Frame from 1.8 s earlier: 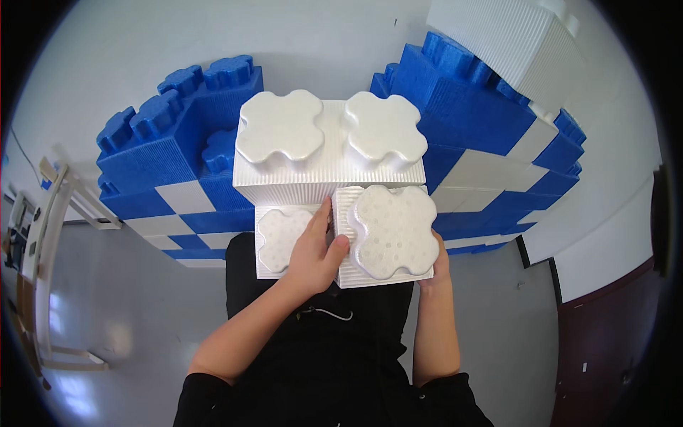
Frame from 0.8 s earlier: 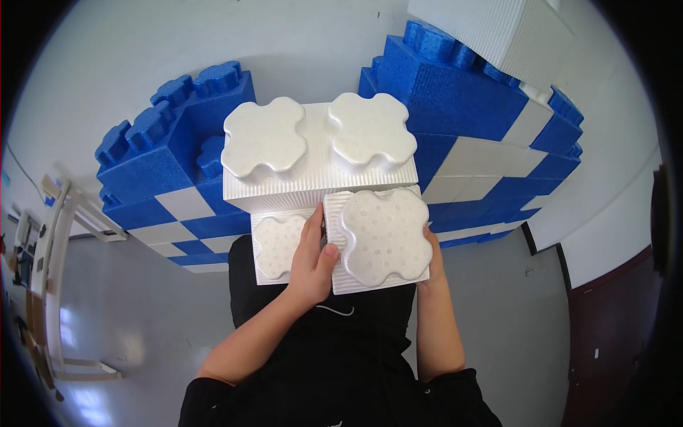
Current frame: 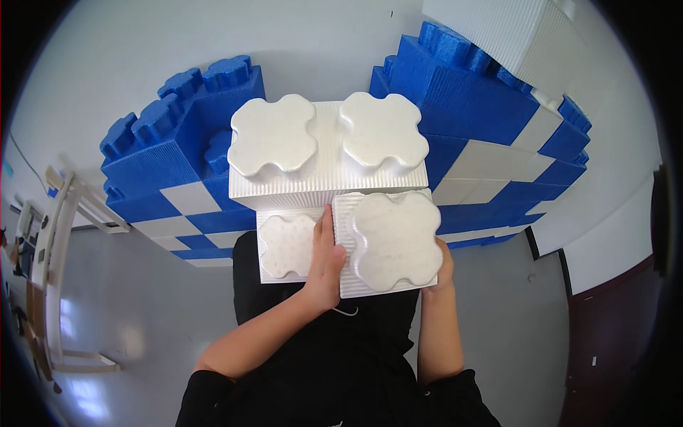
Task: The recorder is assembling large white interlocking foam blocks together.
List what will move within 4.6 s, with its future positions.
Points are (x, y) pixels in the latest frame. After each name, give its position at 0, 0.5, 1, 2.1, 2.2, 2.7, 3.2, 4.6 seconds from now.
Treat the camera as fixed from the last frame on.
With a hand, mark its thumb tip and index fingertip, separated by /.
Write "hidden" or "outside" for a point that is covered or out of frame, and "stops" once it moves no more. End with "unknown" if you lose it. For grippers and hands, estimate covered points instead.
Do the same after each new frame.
small white single-stud foam block: (390, 241) (392, 243) (397, 246) (405, 243) (398, 242) (430, 257) (295, 259) (286, 242)
left hand: (342, 249)/(327, 207) (345, 246)/(330, 214) (353, 254)/(331, 217) (358, 255)/(337, 216) (350, 255)/(332, 217) (385, 279)/(347, 221) (232, 268)/(241, 227) (236, 247)/(247, 223)
right hand: (428, 237)/(412, 218) (433, 240)/(414, 219) (438, 242)/(419, 221) (446, 243)/(427, 216) (440, 242)/(423, 215) (490, 257)/(464, 231) (346, 259)/(346, 209) (328, 232)/(333, 205)

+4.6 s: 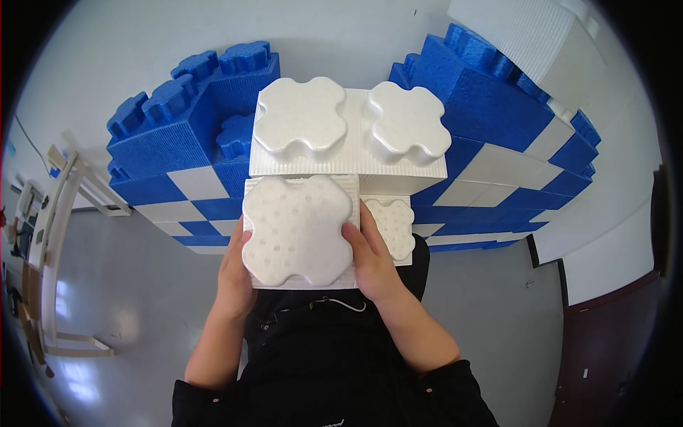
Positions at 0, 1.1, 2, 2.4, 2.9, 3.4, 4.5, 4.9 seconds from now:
left hand: (247, 234)/(258, 210) (248, 231)/(264, 213) (260, 250)/(270, 231) (258, 249)/(270, 230) (257, 247)/(270, 231) (252, 248)/(266, 224) (259, 249)/(269, 231) (255, 249)/(269, 231)
right hand: (344, 223)/(349, 197) (344, 222)/(345, 200) (350, 247)/(355, 206) stops

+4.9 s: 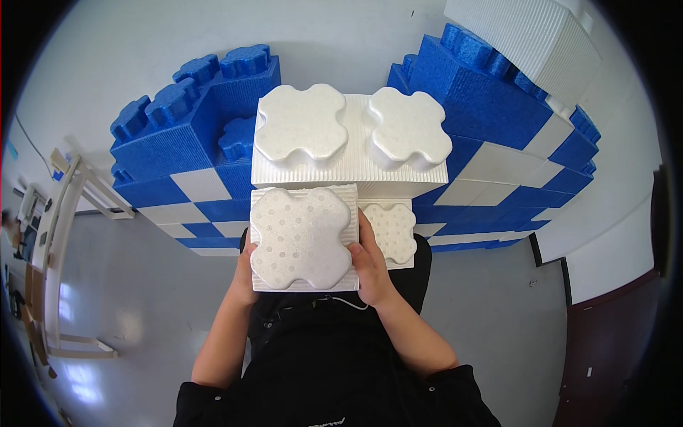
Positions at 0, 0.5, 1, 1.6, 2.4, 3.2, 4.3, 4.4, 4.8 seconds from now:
small white single-stud foam block: (303, 238) (303, 240) (304, 246) (294, 249) (301, 243) (301, 245) (426, 229) (427, 229) (421, 226)
left hand: (257, 249)/(271, 231) (253, 247)/(272, 232) (247, 259)/(270, 239) (235, 263)/(260, 242) (234, 256)/(260, 235) (224, 273)/(247, 238) (385, 245)/(355, 206) (384, 245)/(355, 207) (377, 240)/(351, 206)
right hand: (350, 246)/(355, 206) (351, 245)/(352, 211) (352, 253)/(353, 217) (350, 257)/(351, 218) (355, 251)/(356, 213) (361, 253)/(357, 217) (479, 243)/(458, 220) (478, 243)/(457, 221) (471, 236)/(450, 215)

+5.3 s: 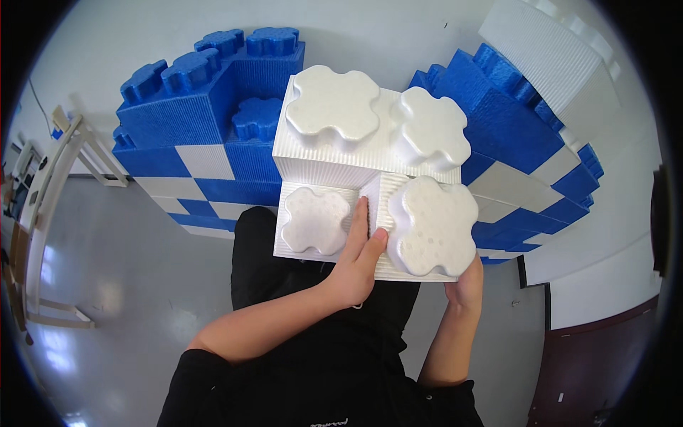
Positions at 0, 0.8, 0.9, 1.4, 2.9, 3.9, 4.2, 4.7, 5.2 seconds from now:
small white single-stud foam block: (425, 227) (425, 228) (424, 226) (422, 226) (424, 239) (433, 239) (428, 235) (432, 240) (436, 262)
right hand: (463, 238)/(448, 221) (470, 219)/(451, 207) (469, 218)/(450, 206) (462, 218)/(442, 205) (463, 239)/(445, 217) (465, 239)/(451, 214) (470, 235)/(454, 214) (476, 242)/(456, 219) (469, 270)/(444, 235)

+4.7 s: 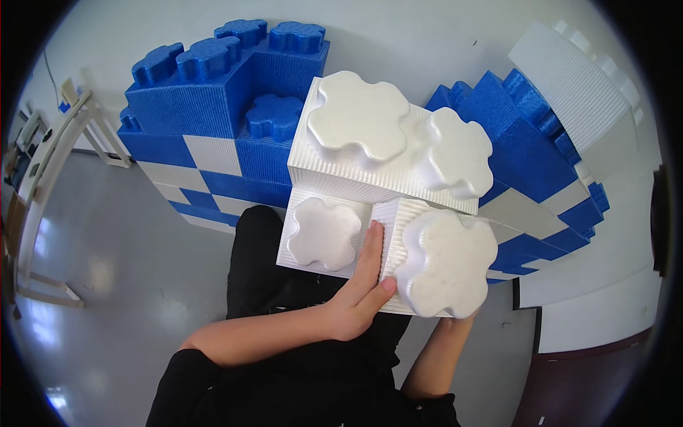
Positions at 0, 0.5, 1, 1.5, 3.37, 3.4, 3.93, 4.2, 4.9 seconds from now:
small white single-stud foam block: (439, 260) (445, 287) (335, 250) (321, 237) (322, 235) (322, 234) (321, 232) (311, 235) (312, 241)
left hand: (395, 281)/(375, 230) (393, 335)/(371, 244) (263, 259)/(275, 212) (251, 244)/(272, 209) (283, 181)/(297, 159) (282, 181)/(296, 160) (276, 183)/(296, 171) (266, 217)/(284, 206) (257, 229)/(277, 217)
right hand: (480, 266)/(463, 241) (473, 295)/(452, 258) (407, 247)/(378, 216) (391, 232)/(368, 206) (377, 222)/(404, 185) (377, 222)/(404, 186) (375, 226)/(403, 189) (386, 248)/(384, 210) (387, 255)/(371, 214)

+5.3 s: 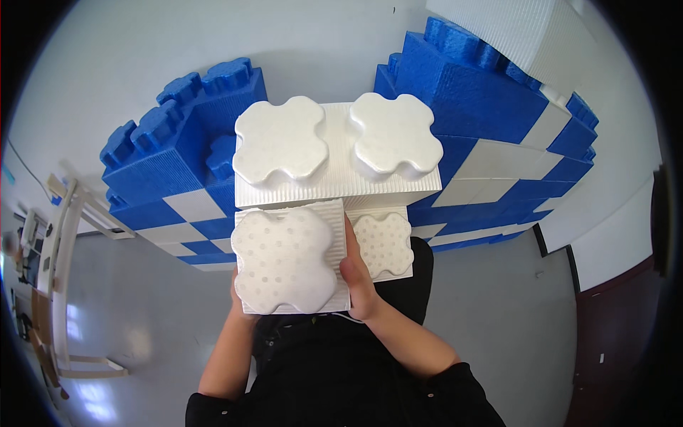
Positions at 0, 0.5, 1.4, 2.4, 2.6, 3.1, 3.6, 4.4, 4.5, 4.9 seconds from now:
small white single-stud foam block: (287, 259) (287, 260) (291, 262) (282, 264) (282, 266) (296, 267) (274, 285) (446, 260) (433, 253) (428, 241)
left hand: (240, 263)/(256, 250) (240, 268)/(256, 251) (239, 269)/(259, 250) (220, 279)/(241, 251) (221, 278)/(241, 252) (228, 272)/(252, 253) (216, 283)/(244, 255) (401, 309)/(373, 243) (393, 306)/(362, 239) (406, 312)/(352, 237)

